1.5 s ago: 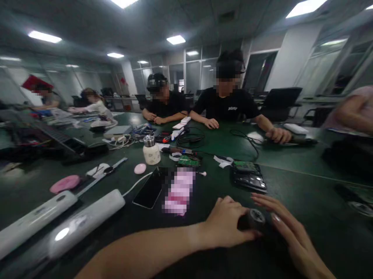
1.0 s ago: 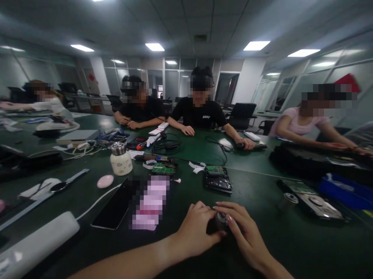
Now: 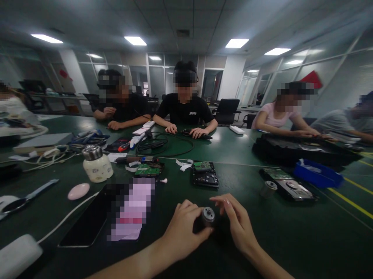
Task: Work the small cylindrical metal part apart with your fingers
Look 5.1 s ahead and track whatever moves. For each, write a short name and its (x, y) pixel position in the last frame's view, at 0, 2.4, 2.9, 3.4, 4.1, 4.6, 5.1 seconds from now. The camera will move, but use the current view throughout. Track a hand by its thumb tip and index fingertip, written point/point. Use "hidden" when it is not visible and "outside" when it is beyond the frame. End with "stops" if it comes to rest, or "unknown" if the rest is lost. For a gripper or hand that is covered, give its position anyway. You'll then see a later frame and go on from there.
left hand: (212, 229)/(210, 222) (205, 222)/(196, 183) (189, 207)/(180, 181) (195, 229)/(205, 204) (207, 214)/(208, 213) (189, 204)/(186, 203) (206, 216)/(210, 213)
right hand: (225, 198)/(212, 200) (208, 219)/(204, 205) (205, 218)/(202, 201) (205, 223)/(206, 211) (201, 230)/(205, 218) (198, 229)/(204, 218) (200, 229)/(201, 217)

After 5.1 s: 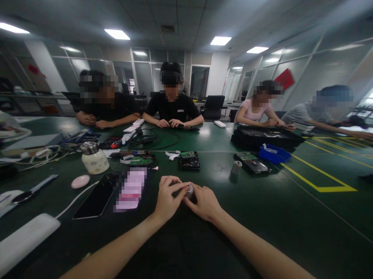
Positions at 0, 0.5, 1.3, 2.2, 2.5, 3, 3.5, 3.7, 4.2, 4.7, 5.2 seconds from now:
left hand: (187, 185)/(191, 183) (186, 185)/(190, 183) (185, 185)/(191, 181) (176, 181)/(179, 177) (184, 184)/(189, 180) (176, 178)/(184, 181) (184, 182)/(187, 180) (176, 180)/(177, 178) (182, 183)/(186, 180) (178, 179)/(185, 183) (186, 185)/(191, 183)

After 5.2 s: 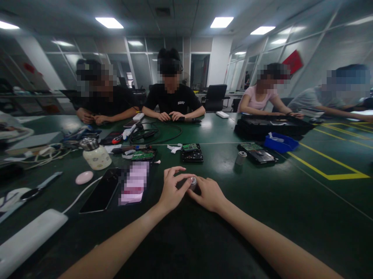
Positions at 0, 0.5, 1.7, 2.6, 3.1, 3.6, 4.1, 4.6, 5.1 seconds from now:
left hand: (189, 178)/(194, 176) (179, 178)/(180, 177) (187, 177)/(193, 174) (184, 175)/(189, 172) (178, 173)/(179, 172) (186, 174)/(190, 171) (190, 178)/(195, 174) stops

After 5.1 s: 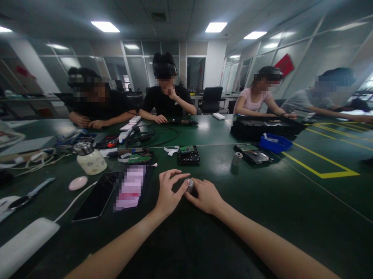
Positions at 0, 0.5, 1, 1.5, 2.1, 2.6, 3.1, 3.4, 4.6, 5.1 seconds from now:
left hand: (185, 180)/(188, 176) (175, 177)/(176, 176) (183, 179)/(187, 174) (186, 179)/(189, 177) (191, 193)/(192, 183) stops
right hand: (184, 191)/(188, 186) (182, 191)/(188, 186) (184, 191)/(188, 187) (184, 192)/(186, 183) (198, 188)/(192, 186) (190, 179)/(188, 179) (199, 177)/(198, 175) (198, 177)/(196, 175) (196, 177)/(194, 175) (193, 178)/(196, 180)

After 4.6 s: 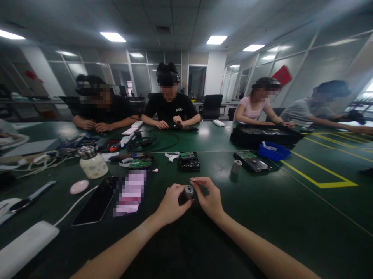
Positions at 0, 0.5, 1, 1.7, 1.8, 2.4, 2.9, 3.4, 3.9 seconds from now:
right hand: (196, 183)/(194, 181) (193, 185)/(195, 186) (190, 186)/(198, 188) (193, 187)/(196, 185) (195, 185)/(197, 184) (197, 178)/(199, 180) (198, 179)/(200, 182) (192, 188)/(192, 190) (192, 188)/(196, 186)

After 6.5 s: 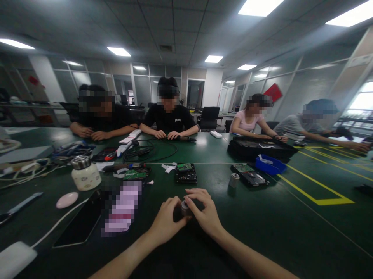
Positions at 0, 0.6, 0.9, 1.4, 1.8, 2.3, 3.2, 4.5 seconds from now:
right hand: (189, 198)/(186, 197) (201, 196)/(200, 195) (192, 201)/(187, 197) (192, 202)/(187, 204) (201, 203)/(196, 208) (191, 201)/(193, 204) (199, 196)/(200, 199) (191, 199)/(192, 199)

